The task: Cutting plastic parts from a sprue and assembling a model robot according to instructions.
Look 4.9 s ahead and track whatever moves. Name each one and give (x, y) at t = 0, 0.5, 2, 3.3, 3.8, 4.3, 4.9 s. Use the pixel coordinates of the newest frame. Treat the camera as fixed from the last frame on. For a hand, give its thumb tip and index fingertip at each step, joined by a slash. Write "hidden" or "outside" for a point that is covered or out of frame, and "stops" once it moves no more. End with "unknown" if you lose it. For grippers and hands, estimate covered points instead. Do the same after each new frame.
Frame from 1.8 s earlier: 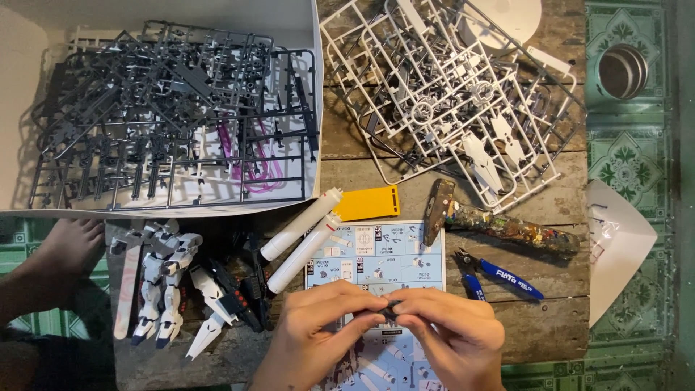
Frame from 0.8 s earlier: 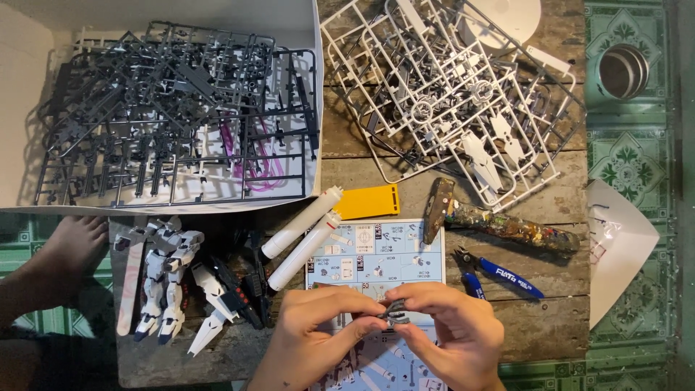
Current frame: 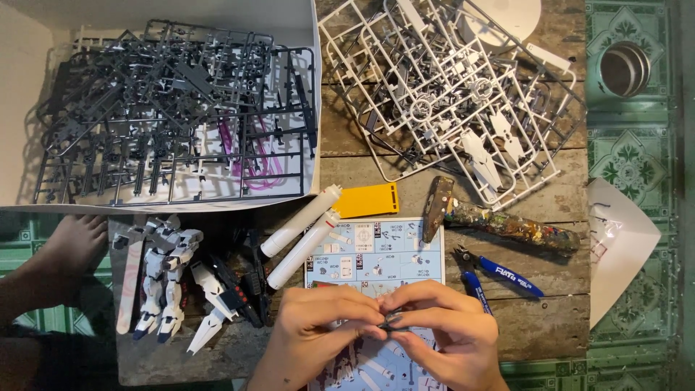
small dark gray plastic connector part: (389, 323) (389, 326) (401, 321) (394, 328) (395, 329) stops
left hand: (385, 331)/(383, 326) (387, 328)/(385, 329) (395, 340)/(403, 307) (390, 322)/(388, 321) (390, 324)/(387, 320) (396, 341)/(392, 325) (392, 338)/(391, 329)
right hand: (394, 334)/(390, 323) (392, 337)/(388, 327) (409, 329)/(409, 313) (390, 333)/(403, 317) (413, 370)/(401, 322) (416, 350)/(410, 334) (399, 348)/(403, 340)

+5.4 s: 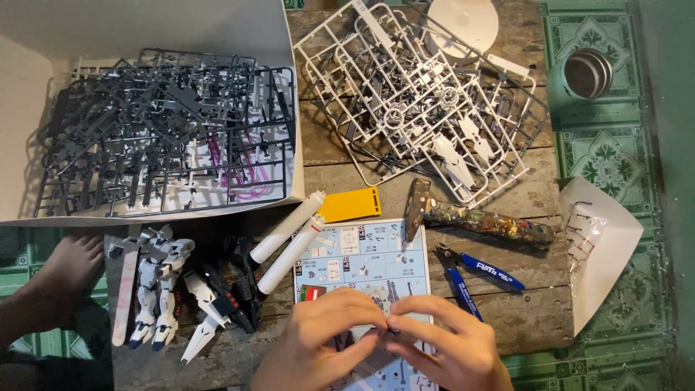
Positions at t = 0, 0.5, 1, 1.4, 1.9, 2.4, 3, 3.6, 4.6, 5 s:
small dark gray plastic connector part: (387, 331) (346, 301) (307, 301) (376, 324) (369, 319) (374, 322) (334, 316) (344, 322) (353, 332) (354, 330)
white plastic cylinder tank: (288, 228) (288, 228) (288, 228) (288, 228) (288, 228) (284, 226) (302, 223) (405, 273) (407, 325) (407, 329)
paint-splattered hammer: (475, 220) (477, 221) (479, 221) (484, 213) (485, 204) stops
left hand: (380, 332)/(388, 321) (336, 312)/(338, 311) (296, 314)/(300, 309) (363, 349)/(372, 333) (360, 344)/(366, 330) (354, 345)/(362, 328) (324, 325)/(329, 319) (329, 323)/(341, 313) (352, 343)/(353, 324) (353, 342)/(354, 322)
right hand: (393, 336)/(393, 314) (443, 243)/(407, 216) (416, 248)/(415, 219) (427, 241)/(422, 221) (433, 242)/(424, 223) (346, 214)/(320, 203) (342, 217)/(325, 194) (438, 290)/(425, 276) (429, 328)/(432, 318) (434, 332)/(431, 324)

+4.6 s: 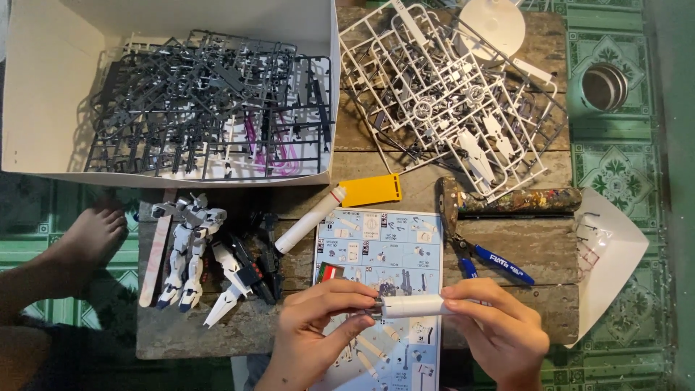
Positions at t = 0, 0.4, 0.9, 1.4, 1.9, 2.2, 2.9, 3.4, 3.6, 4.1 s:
small dark gray plastic connector part: (375, 307) (374, 307) (373, 304) (373, 304) (390, 302) (394, 298) (396, 299) (391, 300) (388, 297) (385, 294)
white plastic cylinder tank: (426, 305) (426, 308) (425, 310) (423, 309) (534, 291) (526, 288) (513, 287) (513, 286) (499, 249) (516, 228)
left hand: (373, 318)/(374, 301) (373, 318)/(375, 299) (368, 314)/(371, 294) (370, 313)/(371, 292) (384, 313)/(391, 293) (389, 307)/(395, 290) (395, 311)/(403, 288) (390, 312)/(396, 292) (386, 309)/(390, 285) (378, 298)/(383, 282)
right hand: (445, 312)/(448, 302) (450, 315)/(448, 306) (446, 317)/(444, 301) (433, 317)/(434, 294) (516, 322)/(529, 263) (502, 304)/(523, 272) (484, 295)/(511, 277) (482, 288)/(497, 282) (479, 243)/(487, 231) (494, 218)/(507, 220)

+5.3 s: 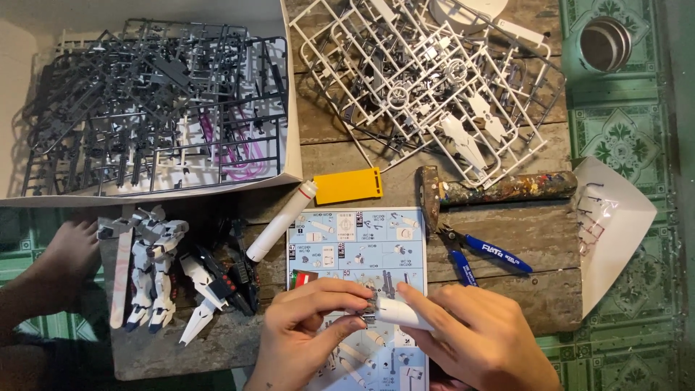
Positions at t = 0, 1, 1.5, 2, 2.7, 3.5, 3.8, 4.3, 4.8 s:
small dark gray plastic connector part: (370, 310) (378, 325) (383, 326) (386, 333) (429, 323) (424, 339) (423, 339) (420, 332) (416, 326)
white plastic cylinder tank: (406, 315) (407, 322) (398, 311) (390, 301) (412, 317) (400, 336) (399, 336) (399, 330) (397, 326)
left hand: (367, 317)/(367, 303) (378, 340)/(374, 312) (383, 339)/(377, 316) (373, 335)/(382, 317) (404, 337)/(419, 298) (406, 354)/(413, 317) (405, 355)/(412, 315) (401, 347)/(409, 309) (399, 341)/(405, 307)
right hand: (408, 321)/(403, 289) (413, 334)/(399, 300) (394, 319)/(395, 288) (394, 352)/(413, 291) (429, 332)/(440, 327) (433, 351)/(439, 339) (432, 344)/(438, 337) (431, 339)/(432, 323) (420, 334)/(424, 319)

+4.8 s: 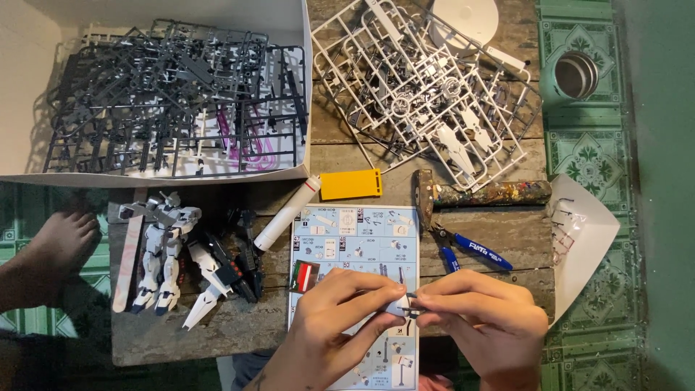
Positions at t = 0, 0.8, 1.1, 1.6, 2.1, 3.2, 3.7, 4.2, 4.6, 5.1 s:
small dark gray plastic connector part: (413, 306) (404, 306) (402, 304) (396, 301) (389, 302) (404, 318) (403, 318) (398, 315) (395, 312) (396, 309)
white plastic cylinder tank: (395, 306) (389, 309) (387, 306) (371, 303) (368, 305) (377, 317) (377, 316) (378, 318) (374, 315) (380, 312)
left hand: (397, 319)/(403, 288) (392, 320)/(393, 296) (393, 316)/(393, 295) (382, 311)/(391, 286) (377, 311)/(389, 286) (387, 322)/(403, 303) (388, 319)/(405, 299) (378, 310)/(404, 314) (382, 319)/(406, 306) (384, 315)/(403, 313)
right hand: (416, 314)/(420, 300) (412, 313)/(412, 302) (404, 315)/(409, 300) (411, 302)/(404, 285) (403, 306)/(395, 292) (410, 331)/(403, 313) (415, 329)/(396, 313) (400, 330)/(390, 310) (404, 321)/(392, 307) (411, 334)/(393, 299)

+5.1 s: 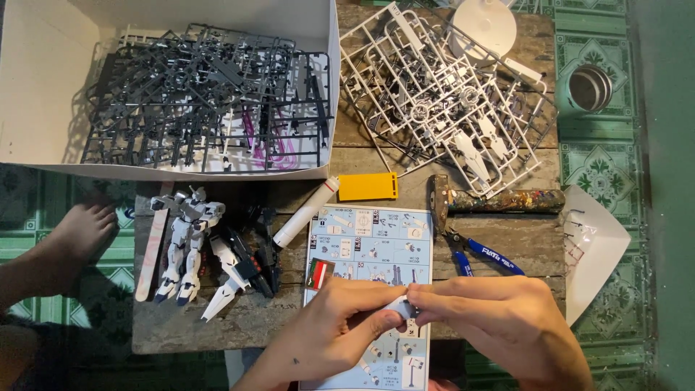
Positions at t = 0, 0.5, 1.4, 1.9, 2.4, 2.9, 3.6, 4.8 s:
small dark gray plastic connector part: (413, 307) (414, 308) (419, 332) (416, 336) (414, 331) (406, 321) (407, 314) (405, 333)
white plastic cylinder tank: (396, 310) (399, 308) (400, 330) (400, 334) (397, 330) (388, 321) (385, 320) (388, 334)
left hand: (401, 312)/(418, 312) (403, 317)/(417, 302) (403, 342)/(417, 304) (403, 343)/(415, 308) (403, 342)/(418, 308) (385, 323)/(419, 305) (404, 333)/(421, 302) (398, 345)/(417, 304)
right hand: (427, 332)/(411, 297) (436, 360)/(413, 306) (436, 343)/(420, 328) (434, 385)/(414, 340) (434, 347)/(413, 331) (431, 323)/(414, 311) (426, 313)/(413, 304) (424, 356)/(408, 329)

